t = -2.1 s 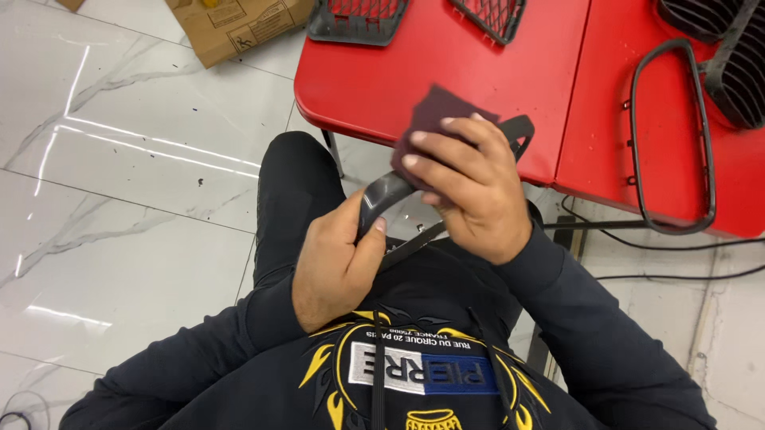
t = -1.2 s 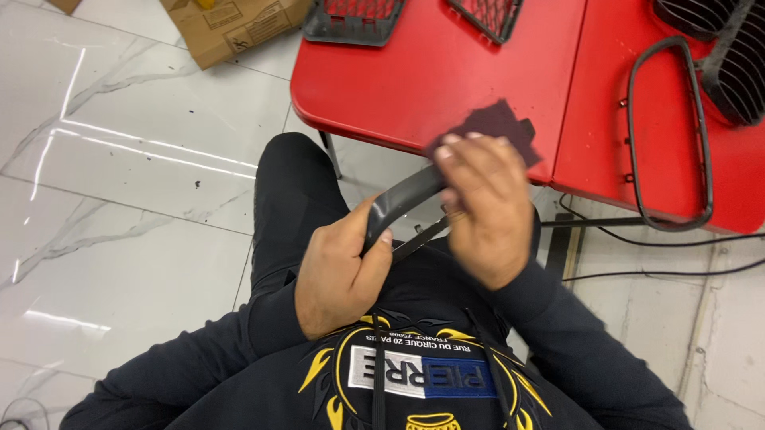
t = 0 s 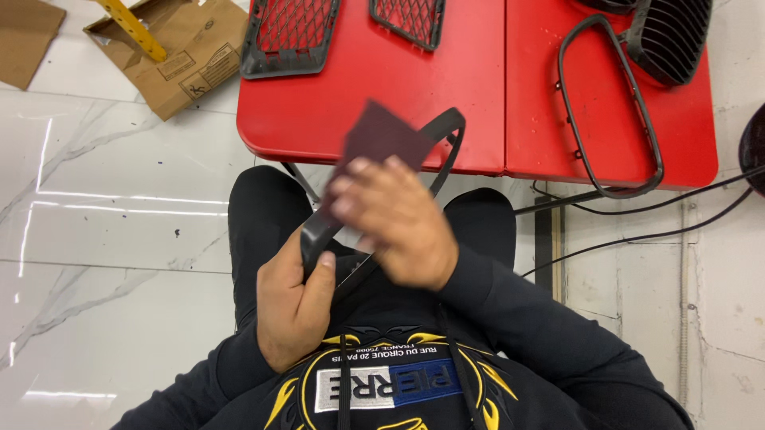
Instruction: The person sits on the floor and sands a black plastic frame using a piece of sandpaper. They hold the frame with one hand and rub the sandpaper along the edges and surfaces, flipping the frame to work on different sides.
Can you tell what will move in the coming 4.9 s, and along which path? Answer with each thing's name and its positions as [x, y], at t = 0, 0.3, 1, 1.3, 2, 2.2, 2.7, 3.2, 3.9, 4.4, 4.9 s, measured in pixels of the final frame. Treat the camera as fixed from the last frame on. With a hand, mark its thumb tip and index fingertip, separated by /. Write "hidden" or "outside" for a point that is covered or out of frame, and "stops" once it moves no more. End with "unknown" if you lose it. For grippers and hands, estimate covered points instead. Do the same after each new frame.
black plastic grille frame: [325, 225] [378, 179] [390, 173] [391, 178] [389, 185] [389, 185] [395, 187] [399, 188] [393, 186] [390, 190] [388, 192]
maroon sanding pad: [377, 149] [452, 114] [514, 121] [516, 109] [458, 101] [454, 95] [472, 107] [487, 107] [469, 98] stops
left hand: [331, 256]/[338, 232] [330, 258]/[344, 227] [335, 264]/[339, 226] [341, 272]/[342, 227] [337, 276]/[341, 230] stops
right hand: [358, 238]/[343, 210] [443, 156]/[442, 120] [585, 97]/[554, 86] [541, 99]/[538, 77] [470, 116]/[459, 96] [470, 110]/[458, 93] [477, 120]/[469, 100] [493, 109]/[484, 90] [468, 123]/[456, 110] [459, 120]/[447, 104] [460, 119]/[449, 102]

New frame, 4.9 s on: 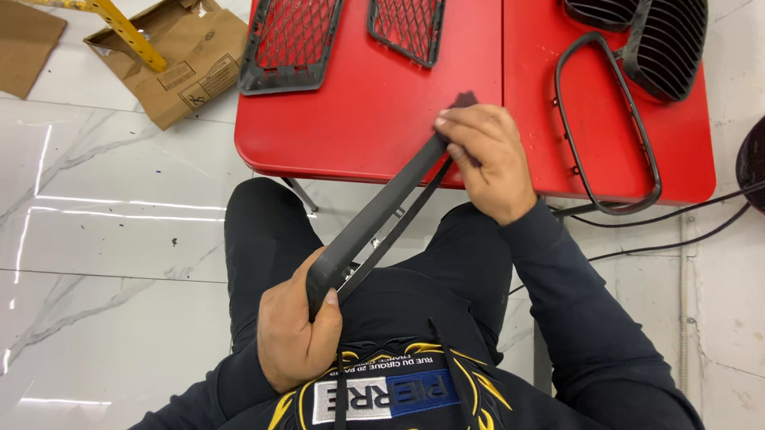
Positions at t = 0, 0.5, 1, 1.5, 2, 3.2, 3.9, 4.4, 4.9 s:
black plastic grille frame: [382, 205] [378, 202] [346, 238] [379, 195] [376, 198] [368, 204] [375, 189] [385, 181] [371, 179]
maroon sanding pad: [461, 107] [474, 107] [413, 148] [472, 105] [460, 111] [445, 123] [465, 106] [470, 107] [475, 111]
left hand: [330, 295]/[331, 252] [328, 293]/[332, 252] [329, 293]/[331, 246] [325, 290]/[328, 247] [326, 287]/[329, 244] [326, 290]/[330, 245] [319, 288]/[321, 246] [323, 280]/[323, 237] [313, 276]/[324, 261]
right hand: [455, 133]/[444, 116] [442, 162]/[435, 133] [388, 236]/[372, 199] [443, 155]/[439, 124] [449, 148]/[444, 118] [428, 171]/[417, 141] [439, 161]/[428, 131] [472, 123]/[467, 100] [449, 130]/[450, 106]

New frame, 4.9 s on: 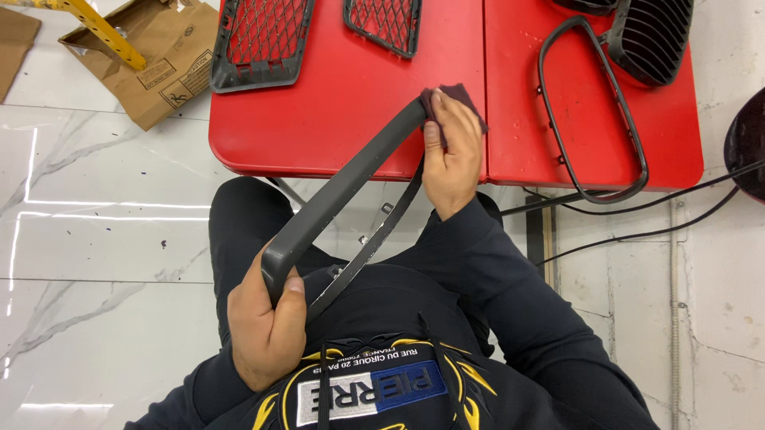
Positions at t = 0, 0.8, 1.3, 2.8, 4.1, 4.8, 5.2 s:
black plastic grille frame: [349, 179] [346, 181] [345, 190] [392, 157] [283, 290] [248, 308] [314, 275]
maroon sanding pad: [455, 104] [436, 95] [434, 98] [323, 174] [289, 189] [248, 207] [318, 204]
left hand: [291, 281]/[303, 266] [291, 286]/[296, 296] [294, 289]/[302, 280] [300, 280]/[311, 240] [276, 339]/[270, 288] [245, 335]/[236, 276] [308, 307]/[304, 263]
right hand: [429, 125]/[430, 100] [421, 133]/[413, 110] [417, 145]/[405, 121] [314, 263]/[292, 225] [311, 281]/[287, 236] [281, 315]/[249, 282] [340, 279]/[323, 245]

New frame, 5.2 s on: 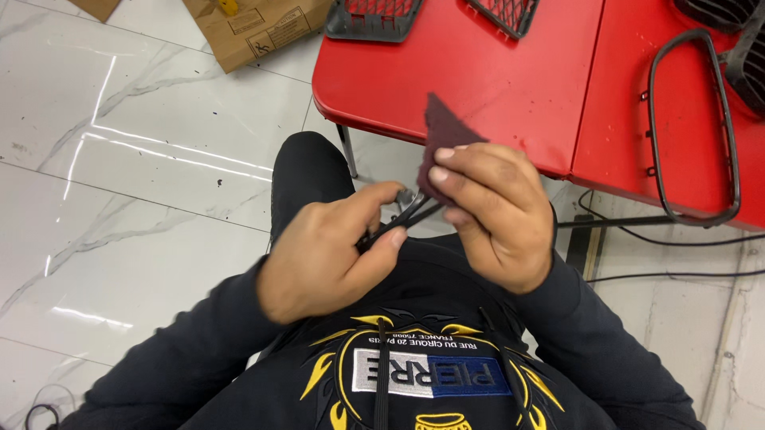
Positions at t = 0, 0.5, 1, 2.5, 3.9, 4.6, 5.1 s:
black plastic grille frame: [409, 213] [438, 203] [419, 211] [415, 218] [434, 205] [426, 219] [426, 214]
maroon sanding pad: [445, 137] [465, 160] [459, 150] [457, 142] [460, 161] [469, 168] [462, 157]
left hand: [398, 240]/[401, 200] [431, 227]/[431, 197] [421, 227]/[420, 196] [421, 227]/[420, 197] [423, 233]/[423, 201] [426, 242]/[429, 209] [421, 237]/[424, 206]
right hand: [449, 213]/[435, 180] [467, 191]/[462, 164] [440, 217]/[435, 194] [437, 219]/[426, 190] [464, 178]/[454, 163] [454, 212]/[447, 197] [453, 200]/[447, 180]

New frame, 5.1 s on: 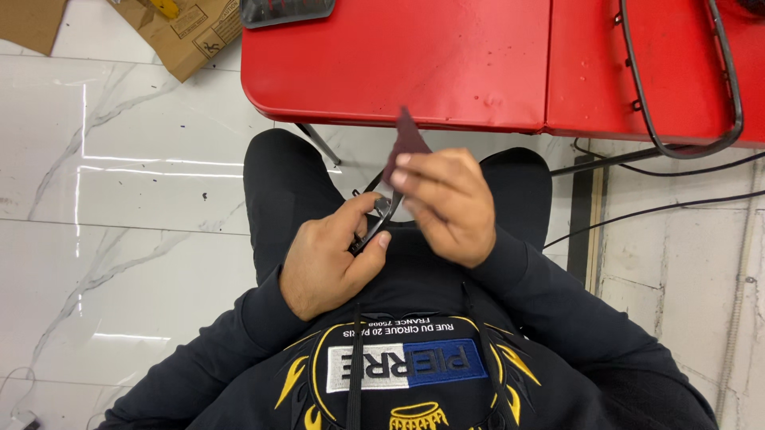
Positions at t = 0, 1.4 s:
black plastic grille frame: [385, 210] [388, 181]
maroon sanding pad: [406, 143] [432, 134]
right hand: [407, 192]/[395, 172] [442, 150]/[431, 123]

